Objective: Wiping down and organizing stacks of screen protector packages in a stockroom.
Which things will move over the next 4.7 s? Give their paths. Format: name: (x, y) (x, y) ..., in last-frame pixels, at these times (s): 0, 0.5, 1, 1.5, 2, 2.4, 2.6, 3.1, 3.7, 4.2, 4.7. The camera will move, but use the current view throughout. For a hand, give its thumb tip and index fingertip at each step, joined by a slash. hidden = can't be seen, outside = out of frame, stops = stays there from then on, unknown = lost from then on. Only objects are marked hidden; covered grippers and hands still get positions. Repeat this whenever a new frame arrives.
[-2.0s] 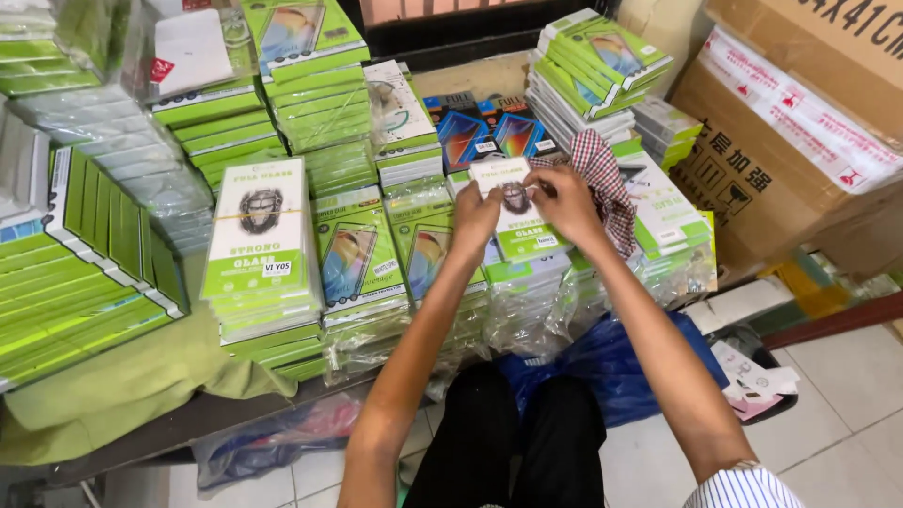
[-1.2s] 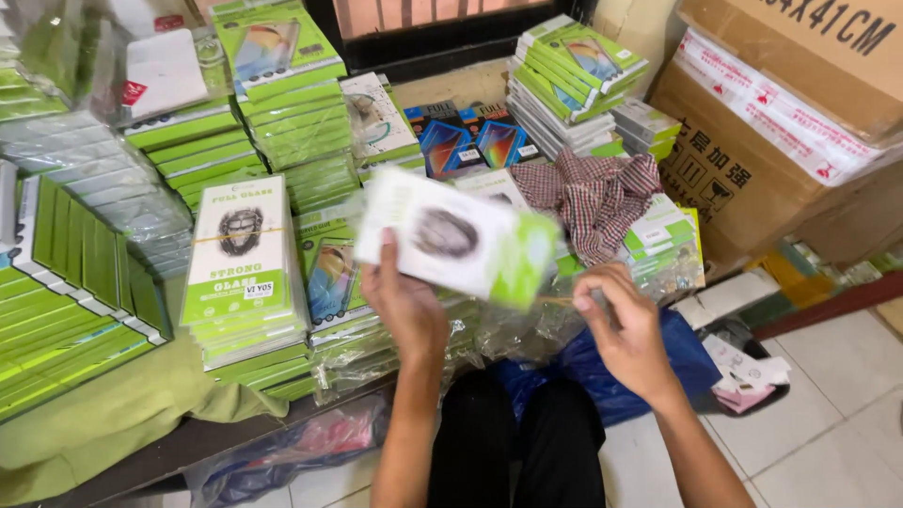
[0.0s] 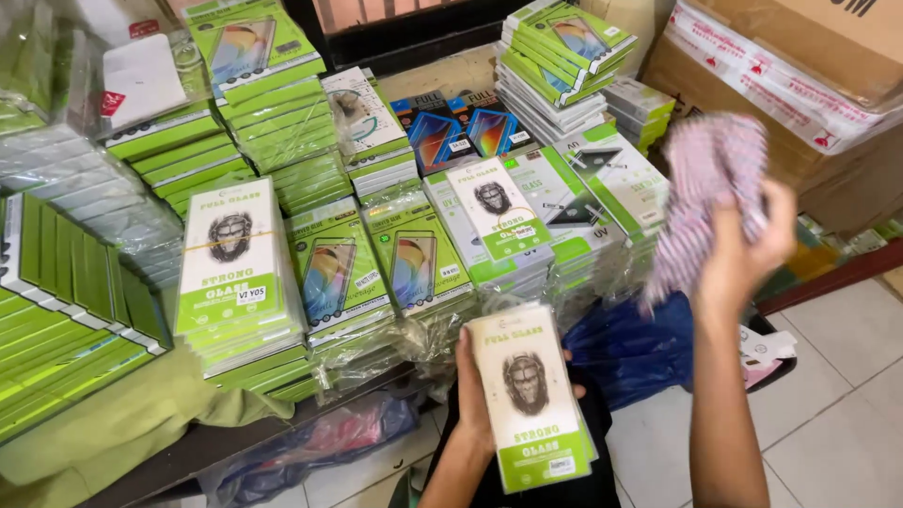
red checkered cloth: (705, 198) (728, 307) (673, 291) (517, 429) (528, 422) (540, 389) (518, 448) (565, 417) (560, 404) (512, 453) (509, 474)
white and green screen protector package: (528, 395) (474, 208) (503, 351) outside outside (540, 490) (528, 447) (527, 456) (526, 456) (516, 423) (523, 425)
white and green screen protector package: (540, 292) (505, 212) (502, 265) stops
left hand: (459, 325)/(553, 329) (433, 148)/(460, 150) (387, 122)/(402, 131) (496, 416)/(539, 425) (514, 435)/(545, 428) (510, 401)/(553, 401) (489, 389)/(550, 398) (494, 426)/(540, 392) (478, 403)/(541, 392) (473, 383)/(518, 378) (469, 380)/(535, 387)
right hand: (721, 204)/(738, 189) (737, 308)/(756, 292) (690, 291)/(732, 253) (527, 445)/(537, 425) (534, 456)/(532, 431) (547, 433)/(542, 393) (531, 462)/(525, 437) (549, 435)/(555, 406) (556, 439)/(548, 410) (522, 494)/(522, 460) (494, 501)/(493, 454)

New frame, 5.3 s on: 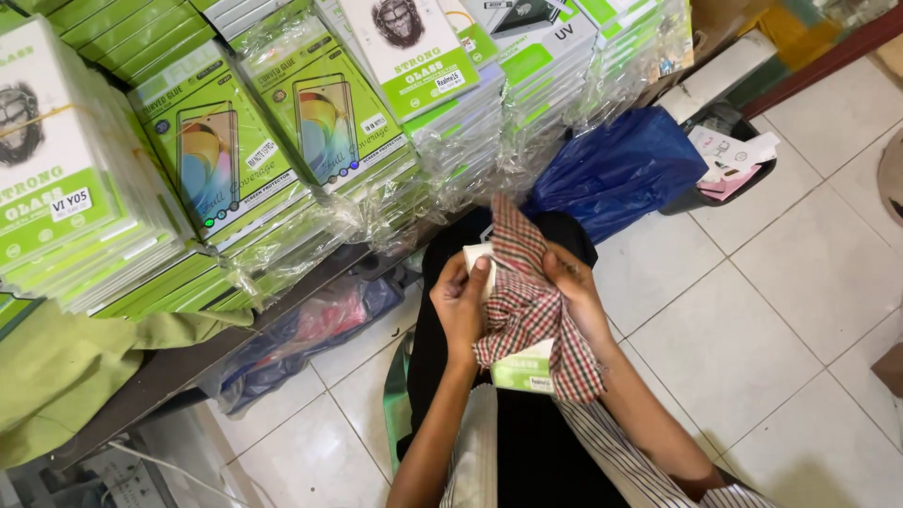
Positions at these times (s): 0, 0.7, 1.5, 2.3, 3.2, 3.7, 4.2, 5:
red checkered cloth: (536, 303) (489, 290) (470, 378) (579, 325) (445, 253) (492, 166) (646, 196) (536, 285)
white and green screen protector package: (511, 322) (507, 347) (483, 292) (539, 291) (300, 118) (318, 101) stops
white and green screen protector package: (409, 40) (409, 40) (409, 40) (409, 40) (409, 40) outside (476, 163) (545, 241)
left hand: (480, 260)/(487, 254) (479, 272)/(517, 259) (443, 256)/(482, 227) (541, 298)/(530, 242) (318, 206)/(275, 174) (416, 90)/(363, 21) (489, 266)/(458, 171) (499, 256)/(559, 233)
right hand: (542, 253)/(525, 254) (491, 286)/(492, 247) (478, 356)/(462, 335) (571, 319)/(560, 291) (425, 204)/(427, 159) (479, 100)/(477, 58) (680, 144)/(695, 101) (530, 292)/(540, 253)

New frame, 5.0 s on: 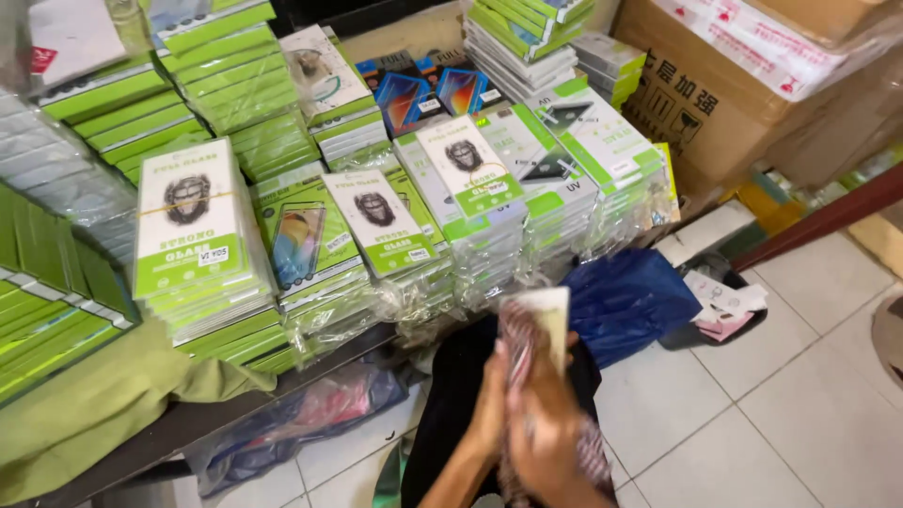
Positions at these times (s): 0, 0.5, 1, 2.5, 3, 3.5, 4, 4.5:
red checkered cloth: (533, 374) (486, 366) (541, 364) hidden (507, 362) (527, 388) (540, 406) (588, 366)
white and green screen protector package: (542, 339) (523, 333) (515, 368) (525, 386) (505, 357) (490, 336) (493, 347) (560, 365)
left hand: (503, 348)/(554, 335) (483, 351)/(531, 330) (485, 345)/(518, 319) (509, 387)/(528, 318) (498, 343)/(520, 314) (486, 335)/(471, 312) (483, 372)/(460, 341) (529, 412)/(530, 362)
right hand: (528, 380)/(537, 347) (509, 373)/(502, 354) (519, 320)/(522, 287) unknown

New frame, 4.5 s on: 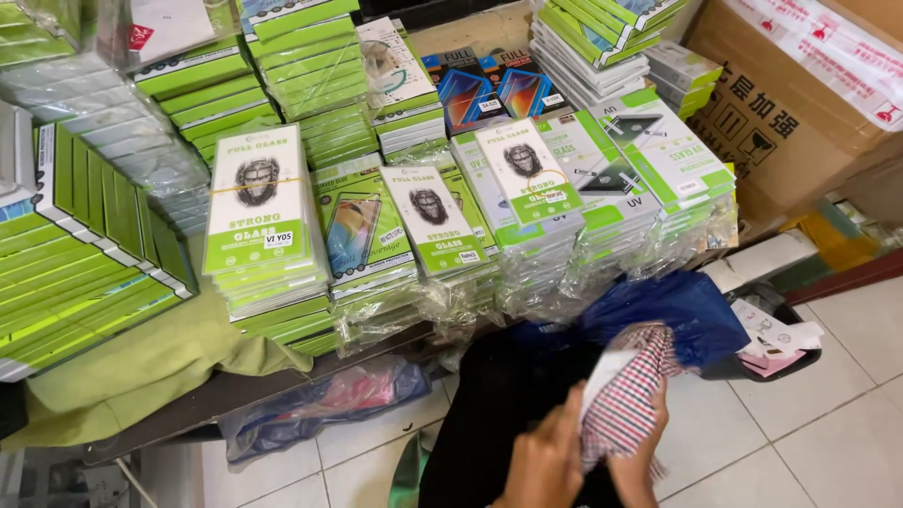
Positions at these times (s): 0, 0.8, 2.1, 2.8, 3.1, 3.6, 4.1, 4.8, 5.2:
red checkered cloth: (628, 392) (517, 345) (656, 179) (654, 168) (625, 138) (705, 105) (594, 239) (575, 377) (594, 330)
white and green screen protector package: (601, 388) (453, 263) (451, 233) (458, 216) stops
white and green screen protector package: (526, 169) (526, 169) (526, 169) (528, 170) (510, 168) (505, 150) (595, 364) (592, 324) (578, 403)
left hand: (567, 433)/(574, 382) (472, 325)/(418, 277) (447, 192)/(411, 151) (519, 176)/(480, 168) (501, 182)/(474, 175) (497, 160)/(494, 129) (543, 295)/(595, 287) (538, 351)/(592, 351) (564, 366)/(585, 348)
right hand: (619, 398)/(628, 379) (511, 311)/(496, 286) (570, 179)/(569, 146) (596, 181)/(589, 171) (627, 170)/(636, 133) (737, 116)/(764, 89) (587, 299)/(586, 265) (565, 415)/(563, 372) (600, 327)/(608, 287)

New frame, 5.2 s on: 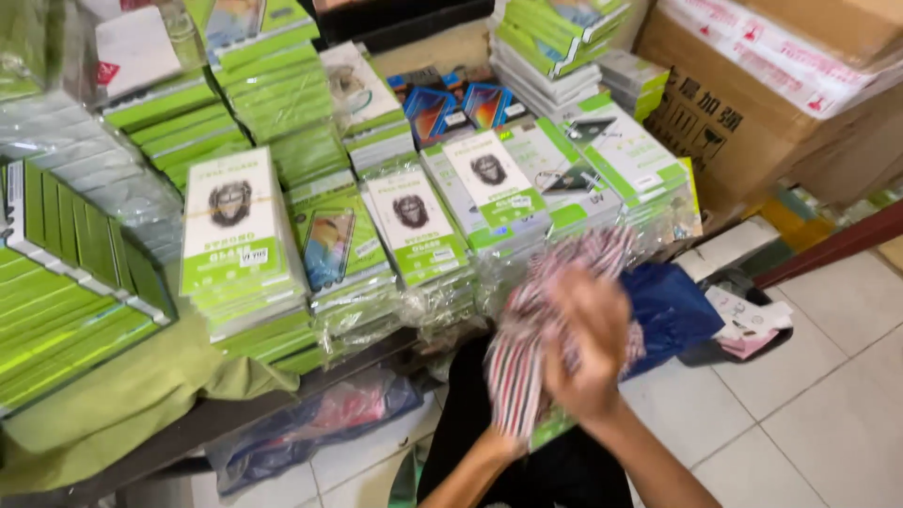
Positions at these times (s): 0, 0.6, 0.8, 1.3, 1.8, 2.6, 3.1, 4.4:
red checkered cloth: (547, 325) (568, 360) (500, 384) (588, 362) (662, 342) (577, 436) (555, 424) (493, 397)
white and green screen protector package: (550, 402) (559, 354) (562, 339) (572, 378) (584, 425) (545, 412) (530, 402) (428, 326)
left hand: (535, 368)/(554, 350) (550, 361)/(585, 374) (544, 367)/(580, 370) (553, 394)/(576, 388) (588, 403)/(602, 380) (544, 374)/(560, 346) (522, 380)/(561, 381) (447, 357)/(412, 310)
right hand: (553, 321)/(557, 284) (567, 386)/(587, 340) (542, 426)/(541, 385) (588, 376)/(600, 338) (622, 365)/(636, 343) (559, 403)/(557, 378) (562, 402)/(562, 378) (499, 371)/(495, 361)

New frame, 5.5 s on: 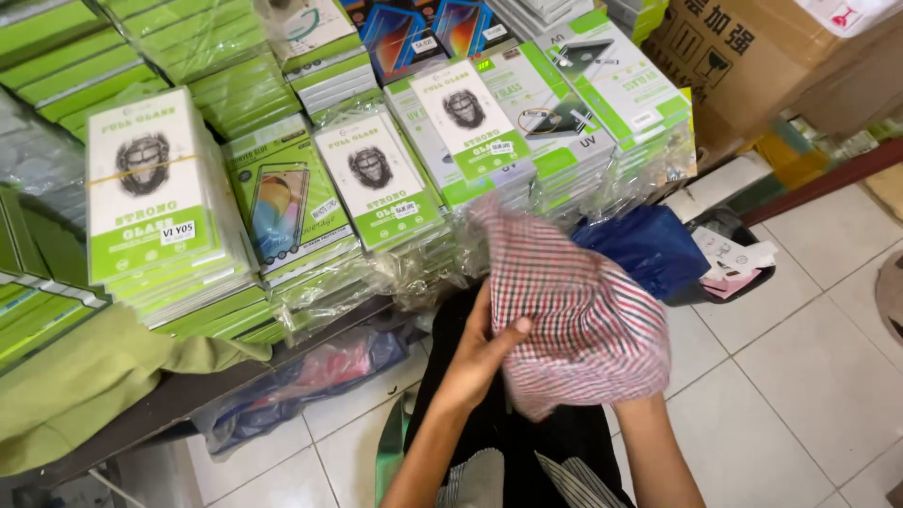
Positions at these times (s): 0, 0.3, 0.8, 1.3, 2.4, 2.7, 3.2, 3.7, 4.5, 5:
red checkered cloth: (576, 317) (564, 362) (557, 406) (562, 407) (519, 362) (538, 401) (547, 354) (548, 385) (533, 157) (516, 174)
white and green screen protector package: (468, 119) (468, 119) hidden hidden hidden hidden hidden hidden (459, 100) (462, 121)
left hand: (528, 327)/(511, 282) (495, 387)/(507, 359) (494, 436)/(470, 372) (561, 444)/(561, 399) (503, 360)/(513, 353) (556, 409)/(548, 387) (531, 388)/(514, 332) (530, 383)/(523, 364) (475, 121)/(446, 104) (475, 137)/(429, 121)
right hand: (641, 316)/(625, 296) (642, 322)/(605, 309) (613, 407)/(619, 387) (622, 400)/(560, 382) (575, 345)/(583, 312) (550, 381)/(538, 341) (550, 337)/(551, 319) (553, 387)/(545, 353) (530, 143)/(522, 129) (515, 160)/(509, 149)

